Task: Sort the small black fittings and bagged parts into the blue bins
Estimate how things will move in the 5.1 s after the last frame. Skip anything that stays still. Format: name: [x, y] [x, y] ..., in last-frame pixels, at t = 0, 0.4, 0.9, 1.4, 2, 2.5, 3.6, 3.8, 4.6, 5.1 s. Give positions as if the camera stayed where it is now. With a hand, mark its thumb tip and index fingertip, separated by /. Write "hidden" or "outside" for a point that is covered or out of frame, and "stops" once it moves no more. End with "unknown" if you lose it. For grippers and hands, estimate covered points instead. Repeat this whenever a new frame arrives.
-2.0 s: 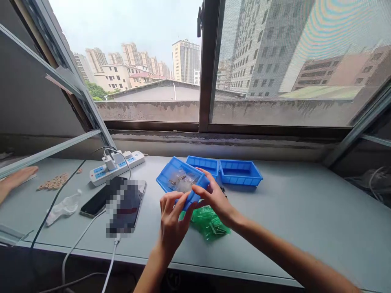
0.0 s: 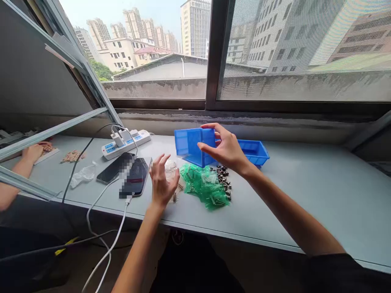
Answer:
blue plastic bin: [195, 146] [188, 142] [171, 123] [199, 140] [190, 145] [185, 145] [164, 138] [165, 139] [168, 145] [167, 145]
left hand: [177, 169]/[171, 156] [188, 161]/[196, 157] [172, 133]/[180, 135] [198, 154]/[200, 152] [185, 145]/[186, 152] [181, 147]/[179, 156] [176, 141]/[178, 141] [175, 145]/[179, 147] [173, 150]/[181, 150] [171, 153]/[181, 151]
right hand: [196, 145]/[199, 130] [201, 132]/[200, 122] [216, 136]/[214, 133] [203, 136]/[206, 126] [194, 155]/[189, 139] [190, 158]/[183, 144] [202, 151]/[198, 147] [208, 152]/[200, 150] stops

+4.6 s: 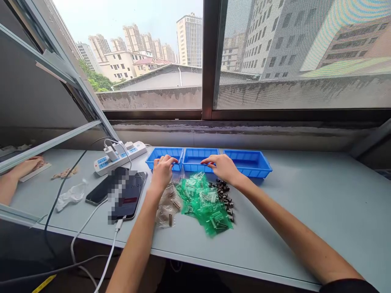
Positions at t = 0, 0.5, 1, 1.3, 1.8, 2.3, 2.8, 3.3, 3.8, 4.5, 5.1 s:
small black fitting: hidden hidden hidden hidden hidden hidden hidden hidden [221, 181] [223, 175] [227, 173]
left hand: [171, 164]/[179, 164] [168, 167]/[179, 164] [174, 165]/[179, 160] [191, 171]/[197, 163] [200, 176]/[204, 167] [200, 175]/[204, 169] [200, 174]/[204, 169] [203, 174]/[207, 171] [217, 178]/[217, 181] [222, 176]/[220, 174] [224, 177]/[222, 174]
right hand: [209, 165]/[199, 165] [209, 166]/[199, 166] [220, 161]/[216, 155] [238, 169]/[227, 167] [241, 168]/[230, 166] [242, 168]/[228, 165] [241, 168]/[228, 165] [229, 179]/[221, 178] [226, 182]/[222, 183] [225, 177]/[223, 171] [229, 172]/[227, 168]

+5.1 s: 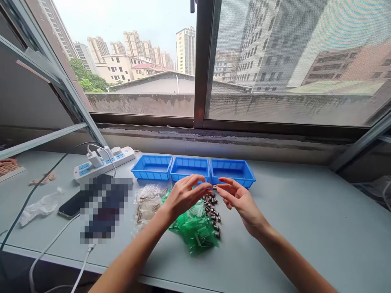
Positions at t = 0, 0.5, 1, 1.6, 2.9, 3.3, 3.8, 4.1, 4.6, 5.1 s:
small black fitting: [214, 187] [213, 189] [213, 190] [213, 192] [232, 175] [231, 175] [231, 176] hidden hidden hidden
left hand: [211, 192]/[210, 187] [211, 192]/[211, 187] [211, 191]/[211, 189] [212, 193]/[213, 191] [207, 188]/[201, 190] [203, 187]/[201, 190] [206, 192]/[205, 193] [202, 191]/[199, 191] stops
right hand: [216, 187]/[216, 181] [214, 191]/[214, 184] [213, 190]/[216, 185] [213, 192]/[209, 185] [234, 174]/[232, 176] [233, 174]/[230, 175] [231, 174]/[228, 175] [218, 191]/[213, 190] [219, 197]/[212, 196] [217, 201]/[212, 199]

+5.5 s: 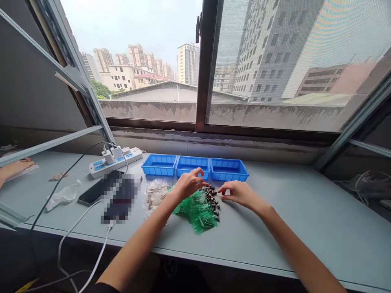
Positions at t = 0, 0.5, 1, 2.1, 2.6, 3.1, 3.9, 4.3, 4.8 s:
small black fitting: hidden hidden [212, 189] [212, 180] [210, 180] [210, 180] [208, 181] [213, 180] [216, 191]
left hand: [207, 185]/[202, 186] [204, 180]/[200, 181] [211, 191]/[203, 190] [209, 187]/[207, 179] [211, 186]/[208, 179] [209, 184]/[208, 181] [204, 185]/[206, 182] [203, 186]/[207, 184] [203, 182]/[203, 183]
right hand: [221, 196]/[217, 195] [217, 192]/[211, 190] [215, 193]/[210, 191] [212, 181]/[211, 180] [210, 182]/[208, 182] [208, 182]/[206, 179] [209, 180]/[208, 182] [212, 176]/[211, 180] [214, 177]/[213, 180]

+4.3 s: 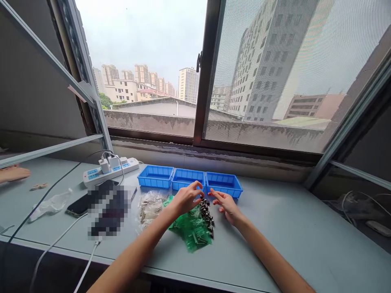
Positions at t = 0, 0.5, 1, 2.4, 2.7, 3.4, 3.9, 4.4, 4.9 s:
small black fitting: [210, 194] [212, 205] [212, 205] [212, 205] [212, 205] [212, 205] hidden hidden hidden
left hand: [200, 200]/[203, 198] [199, 196]/[200, 197] [203, 201]/[198, 199] [206, 198]/[199, 200] [205, 198]/[199, 200] [205, 198]/[199, 201] [203, 194]/[198, 197] [206, 207]/[200, 203] [209, 201]/[205, 198]
right hand: [208, 190]/[207, 194] [211, 190]/[209, 195] [216, 206]/[215, 201] [215, 211]/[214, 198] [213, 214]/[211, 199] [212, 214]/[210, 198] [212, 209]/[209, 204] [212, 204]/[209, 200] [208, 198]/[208, 192]

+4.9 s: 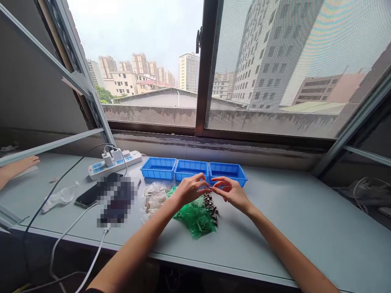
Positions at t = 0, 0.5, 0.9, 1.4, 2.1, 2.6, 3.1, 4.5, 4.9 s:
small black fitting: [210, 187] [211, 186] [213, 184] [212, 184] [211, 183] [212, 184] [211, 182] [224, 176] [233, 172]
left hand: [212, 191]/[207, 188] [209, 189]/[206, 190] [213, 196]/[209, 189] [214, 190]/[209, 185] [212, 187]/[210, 186] [211, 187]/[210, 186] [211, 185]/[210, 184] [208, 184]/[205, 185] [206, 183]/[204, 186]
right hand: [211, 188]/[210, 182] [211, 186]/[212, 180] [212, 184]/[214, 177] [212, 181]/[212, 180] [211, 180]/[208, 182] [210, 183]/[210, 180] [211, 180]/[209, 181] [221, 173]/[222, 176] [230, 171]/[232, 173]

